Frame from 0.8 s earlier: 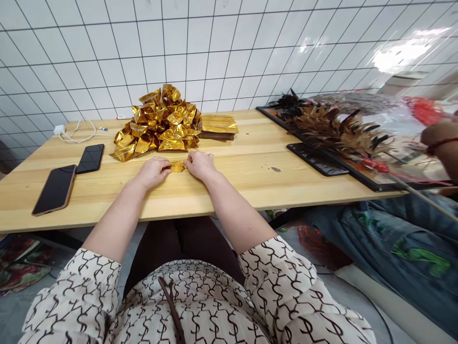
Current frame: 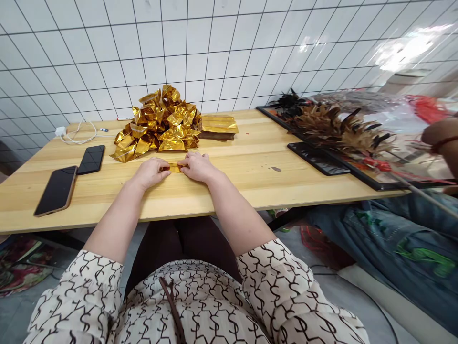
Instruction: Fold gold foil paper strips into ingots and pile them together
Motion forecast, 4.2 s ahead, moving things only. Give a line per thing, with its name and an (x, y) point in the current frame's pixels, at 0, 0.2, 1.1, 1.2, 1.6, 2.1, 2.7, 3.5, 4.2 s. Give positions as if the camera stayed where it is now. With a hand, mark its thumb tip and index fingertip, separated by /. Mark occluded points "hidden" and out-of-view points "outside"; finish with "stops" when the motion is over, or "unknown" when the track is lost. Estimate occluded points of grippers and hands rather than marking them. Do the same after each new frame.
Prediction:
left hand: (168, 172)/(171, 170) (166, 173)/(167, 170) (166, 169)/(165, 167) (162, 168)/(164, 167) (155, 164)/(157, 163) (163, 165)/(166, 166) (168, 166)/(165, 165) (153, 168)/(153, 167) (156, 170)/(170, 167)
right hand: (179, 168)/(175, 167) (185, 169)/(182, 169) (182, 164)/(183, 166) (182, 162)/(183, 166) (182, 161)/(185, 166) (182, 163)/(182, 163) (169, 164)/(178, 164) (185, 165)/(189, 166) (189, 166)/(186, 164)

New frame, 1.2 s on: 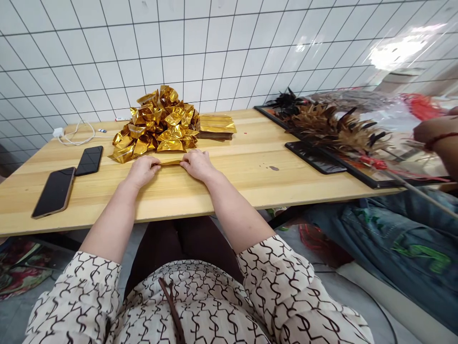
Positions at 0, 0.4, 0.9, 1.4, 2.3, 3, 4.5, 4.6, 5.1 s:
left hand: (161, 168)/(163, 167) (154, 164)/(156, 163) (162, 165)/(164, 166) (166, 166)/(163, 165) (152, 168)/(152, 167) (155, 170)/(168, 167) (167, 165)/(167, 168) (168, 164)/(165, 169) (166, 166)/(164, 165)
right hand: (180, 162)/(181, 166) (180, 161)/(184, 166) (181, 163)/(181, 163) (168, 164)/(177, 164) (184, 165)/(187, 165) (188, 165)/(184, 164) (174, 164)/(177, 169) stops

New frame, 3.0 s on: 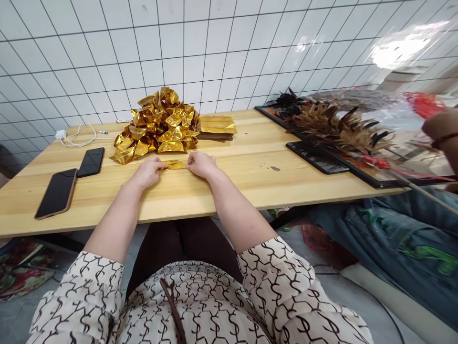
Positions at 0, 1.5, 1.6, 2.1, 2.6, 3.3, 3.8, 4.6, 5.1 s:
left hand: (156, 172)/(169, 168) (168, 167)/(168, 169) (168, 166)/(166, 170) (166, 167)/(164, 166) (158, 170)/(160, 168) (157, 166)/(159, 168) (157, 158)/(159, 159) (170, 173)/(177, 171) (170, 173)/(177, 173)
right hand: (188, 167)/(185, 165) (174, 165)/(178, 170) (173, 163)/(177, 167) (174, 165)/(179, 164) (185, 168)/(184, 167) (183, 172)/(178, 163) (179, 156)/(178, 160) (175, 167)/(173, 165) (175, 170)/(172, 170)

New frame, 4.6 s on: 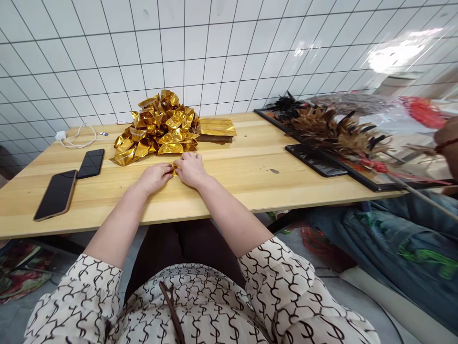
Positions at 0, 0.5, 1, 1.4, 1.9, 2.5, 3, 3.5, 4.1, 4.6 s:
gold foil paper strip: (175, 170) (175, 169) (175, 171) (175, 170) (172, 171) (171, 173) (171, 167) (171, 168) (170, 164) (170, 161)
left hand: (170, 175)/(177, 172) (170, 174)/(177, 175) (164, 171)/(163, 175) (159, 168)/(157, 172) (159, 170)/(159, 173) (162, 165)/(163, 169) (163, 166)/(167, 168) (168, 166)/(171, 170) (158, 163)/(161, 167) (152, 162)/(156, 164)
right hand: (175, 168)/(173, 167) (175, 171)/(172, 172) (187, 168)/(184, 174) (195, 166)/(193, 172) (182, 166)/(185, 168) (181, 169)/(181, 167) (169, 167)/(168, 163) (170, 166)/(170, 171) (179, 160)/(177, 163) (184, 156)/(182, 160)

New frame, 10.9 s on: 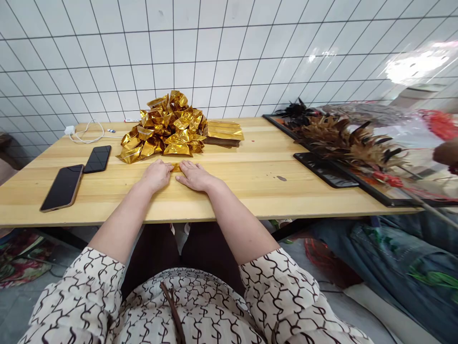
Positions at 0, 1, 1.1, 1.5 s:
left hand: (167, 173)/(175, 171) (182, 180)/(180, 168) (183, 182)/(180, 168) (182, 185)/(178, 167)
right hand: (173, 176)/(175, 165) (190, 173)/(185, 172) (187, 173)/(181, 169) (184, 175)/(175, 171)

